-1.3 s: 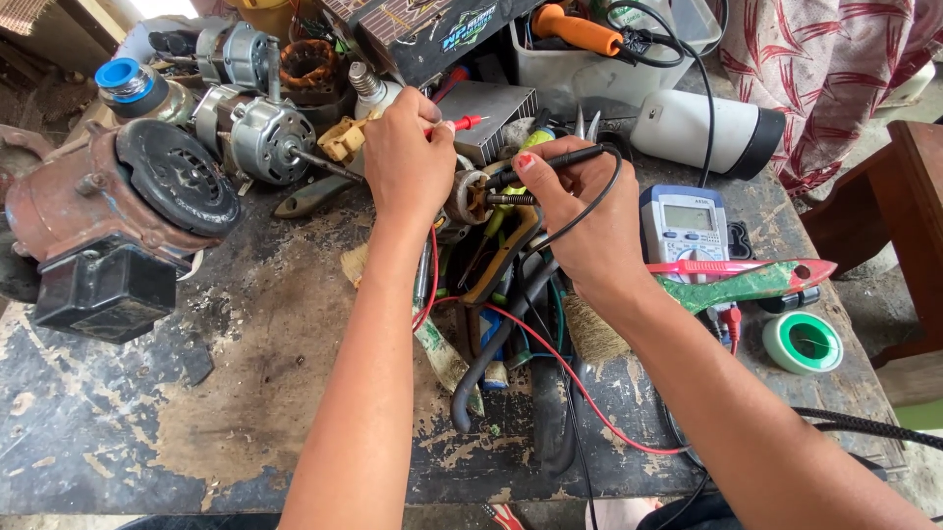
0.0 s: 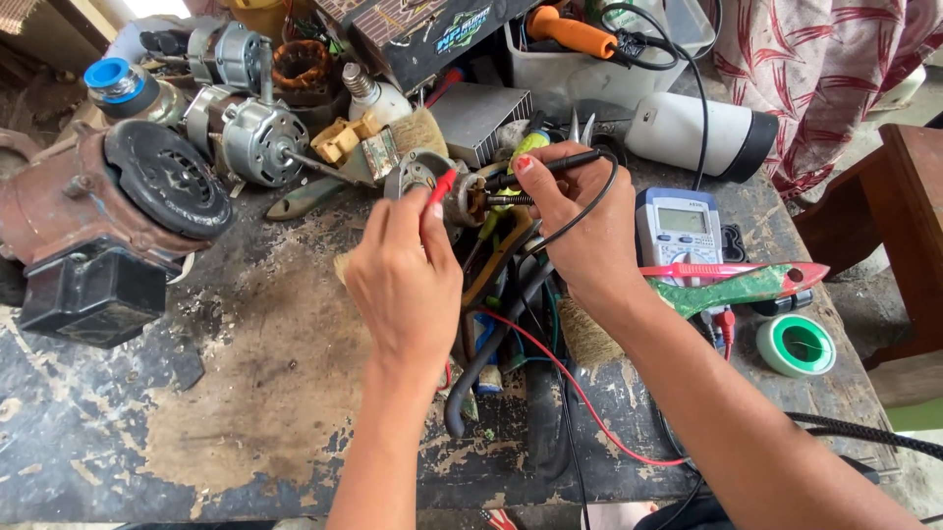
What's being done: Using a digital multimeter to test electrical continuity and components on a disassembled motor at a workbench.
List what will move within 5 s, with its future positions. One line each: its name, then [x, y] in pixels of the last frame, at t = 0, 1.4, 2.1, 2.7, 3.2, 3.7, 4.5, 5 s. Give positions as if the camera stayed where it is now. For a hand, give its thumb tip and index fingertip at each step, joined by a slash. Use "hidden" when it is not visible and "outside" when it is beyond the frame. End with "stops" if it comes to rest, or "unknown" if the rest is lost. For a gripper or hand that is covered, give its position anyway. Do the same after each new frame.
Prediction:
red multimeter probe: [438, 196] [427, 235] [420, 237] [408, 209] [411, 246] [414, 245] [413, 246] [402, 247]
black multimeter probe: [548, 166] [551, 163] [553, 167] [548, 132] [558, 166] [549, 176] [552, 172] [556, 166]
left hand: [426, 209]/[430, 194] [421, 240]/[426, 233] [412, 244]/[419, 237] [401, 215]/[409, 218] [410, 251]/[414, 239] [410, 249]/[413, 240] [409, 252]/[414, 243] [397, 258]/[404, 246]
right hand: [528, 157]/[525, 162] [534, 154]/[532, 160] [539, 151]/[536, 154] [524, 124]/[523, 144] [544, 154]/[540, 159] [536, 164]/[533, 169] [536, 162]/[531, 165] [547, 154]/[543, 159]

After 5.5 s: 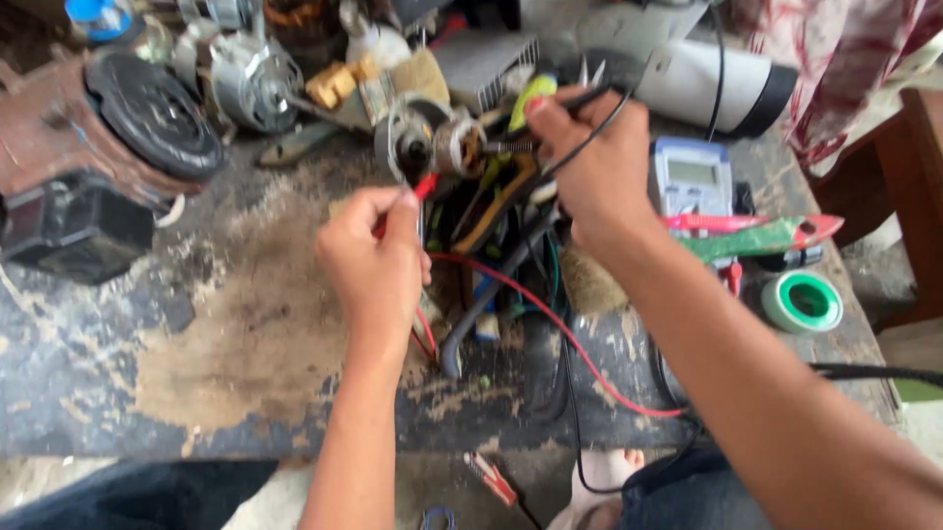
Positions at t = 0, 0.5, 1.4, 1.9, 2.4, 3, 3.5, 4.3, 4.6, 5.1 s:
red multimeter probe: [410, 202] [418, 204] [398, 223] [399, 228] [405, 221] [412, 219] [384, 242] [381, 240] [412, 229] [411, 235]
black multimeter probe: [554, 112] [561, 109] [564, 120] [547, 135] [546, 123] [557, 116] [559, 122] [554, 112] [549, 119] [547, 119]
motor end housing with rotor and shaft: [433, 143] [433, 143] [433, 159] [429, 160] [427, 160] [426, 160] stops
left hand: [405, 198]/[420, 215] [408, 211]/[420, 207] [392, 229]/[401, 221] [390, 230]/[402, 230] [397, 226]/[414, 229] [402, 225]/[410, 221] [374, 251]/[377, 241] [373, 246]/[376, 241] [401, 235]/[413, 233] [400, 239]/[410, 239]
right hand: [532, 100]/[529, 121] [552, 97]/[548, 115] [549, 105]/[545, 127] [529, 124]/[525, 143] [525, 110]/[525, 130] [543, 100]/[542, 122] [536, 118]/[529, 125] [539, 97]/[540, 109] [526, 107]/[528, 122] [528, 113]/[528, 122]

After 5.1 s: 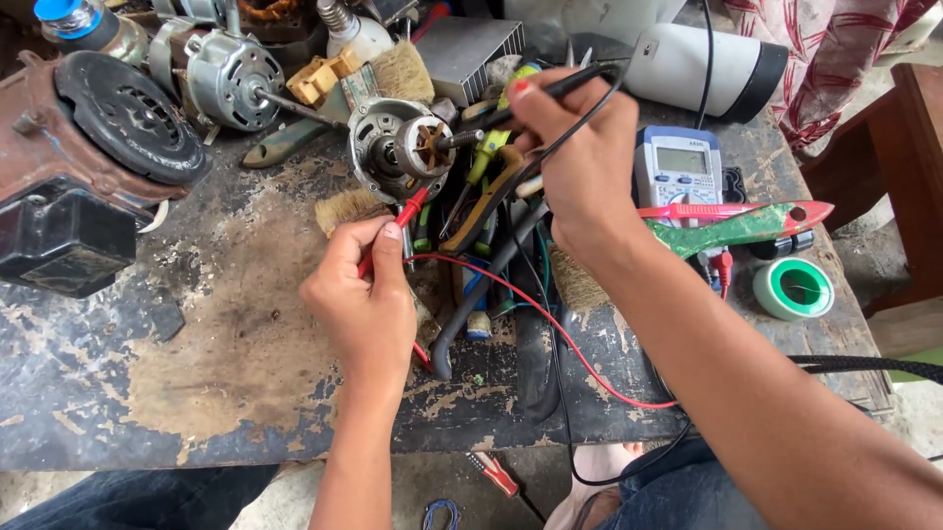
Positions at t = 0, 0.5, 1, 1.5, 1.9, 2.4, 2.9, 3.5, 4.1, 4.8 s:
red multimeter probe: [398, 224] [399, 223] [395, 215] [364, 227] [385, 210] [359, 221] [356, 218] [370, 207] [378, 214] [336, 213]
black multimeter probe: [533, 99] [542, 93] [535, 91] [535, 99] [538, 91] [536, 90] [527, 103] [518, 120] [521, 109] [525, 107]
left hand: [386, 228]/[397, 227] [387, 229]/[396, 226] [386, 221]/[397, 222] [354, 234]/[362, 232] [376, 217]/[385, 211] [349, 229]/[356, 226] [348, 224]/[355, 220] [364, 216]/[375, 217] [372, 220]/[383, 222] [321, 222]/[335, 227]
right hand: [514, 93]/[514, 102] [532, 75]/[534, 90] [521, 78]/[518, 87] [518, 83]/[519, 98] [525, 79]/[519, 88] [521, 77]/[516, 91] [513, 95]/[513, 101] [497, 121]/[490, 127] [499, 99]/[505, 108] [500, 100]/[503, 110]

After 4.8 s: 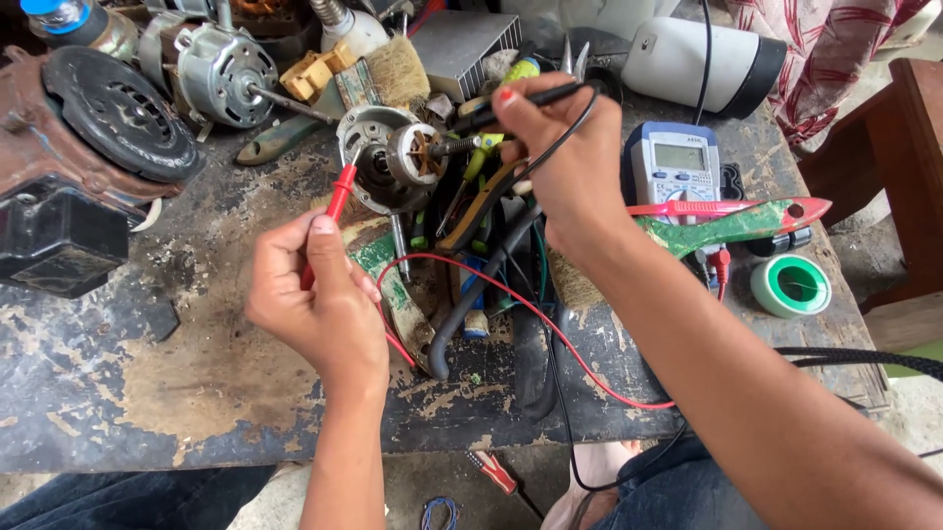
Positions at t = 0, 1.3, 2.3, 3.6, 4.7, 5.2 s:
red multimeter probe: [332, 212] [363, 202] [360, 204] [364, 207] [351, 213] [363, 213]
black multimeter probe: [522, 105] [516, 115] [512, 111] [510, 121] [512, 101] [513, 109]
left hand: [317, 222]/[331, 226] [358, 212]/[362, 210] [354, 213]/[364, 211] [360, 218]/[367, 204] [344, 222]/[352, 221] [352, 221]/[367, 221]
right hand: [497, 97]/[500, 108] [487, 112]/[487, 119] [484, 105]/[484, 111] [489, 117]/[487, 126] [493, 95]/[494, 100] [488, 97]/[489, 112]

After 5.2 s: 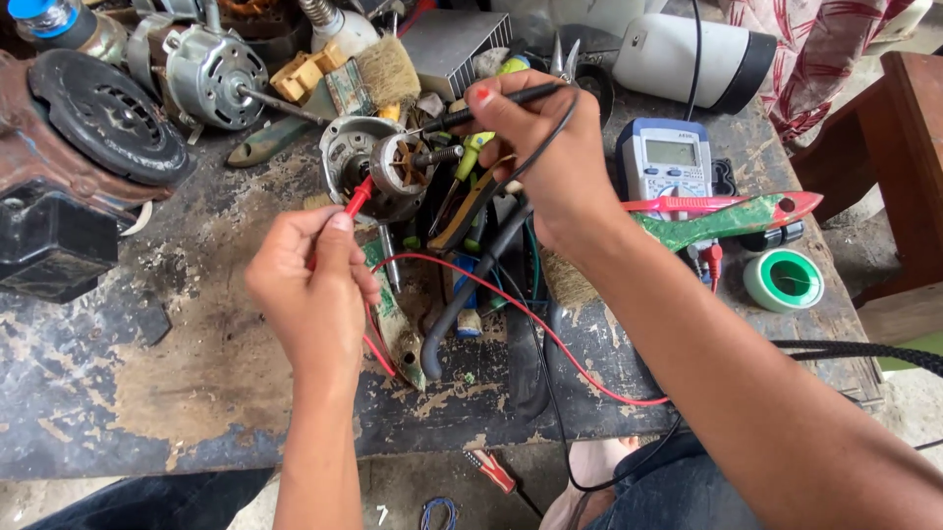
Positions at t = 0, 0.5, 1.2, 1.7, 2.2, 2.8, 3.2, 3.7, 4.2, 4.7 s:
red multimeter probe: [349, 212] [355, 224] [333, 219] [321, 216] [327, 216] [345, 221] [343, 223] [333, 221] [329, 217] [328, 214]
black multimeter probe: [498, 105] [482, 120] [495, 91] [497, 90] [494, 93] [491, 98] [489, 114] stops
left hand: [339, 220]/[353, 221] [354, 233]/[362, 237] [324, 230]/[341, 228] [314, 228]/[333, 230] [318, 229]/[337, 239] [338, 231]/[347, 231] [337, 232]/[347, 234] [325, 232]/[333, 229] [321, 227]/[331, 222] [322, 225]/[333, 221]
right hand: [472, 93]/[474, 108] [462, 113]/[459, 120] [481, 77]/[485, 88] [485, 76]/[485, 86] [479, 78]/[484, 93] [467, 88]/[473, 100] [476, 103]/[471, 111] [471, 100]/[469, 111] [481, 99]/[482, 121] [477, 97]/[484, 116]

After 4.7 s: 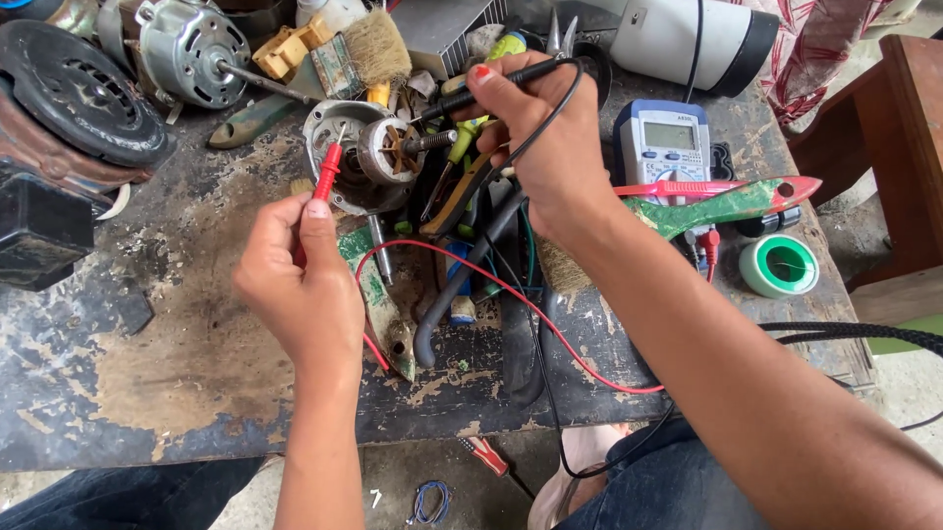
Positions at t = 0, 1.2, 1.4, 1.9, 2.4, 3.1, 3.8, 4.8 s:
red multimeter probe: [320, 196] [327, 189] [336, 191] [334, 189] [328, 186] [340, 187] [321, 188] [345, 171]
left hand: [313, 207]/[325, 203] [318, 204]/[327, 201] [325, 207]/[338, 208] [326, 203]/[336, 199] [319, 200]/[330, 202] [333, 199]/[345, 203] [313, 198]/[332, 205] [336, 185]/[345, 188]
right hand: [477, 72]/[483, 93] [481, 70]/[477, 86] [482, 77]/[480, 91] [483, 73]/[481, 87] [479, 66]/[477, 93] [460, 90]/[460, 94] [485, 70]/[494, 88] [471, 68]/[467, 92]

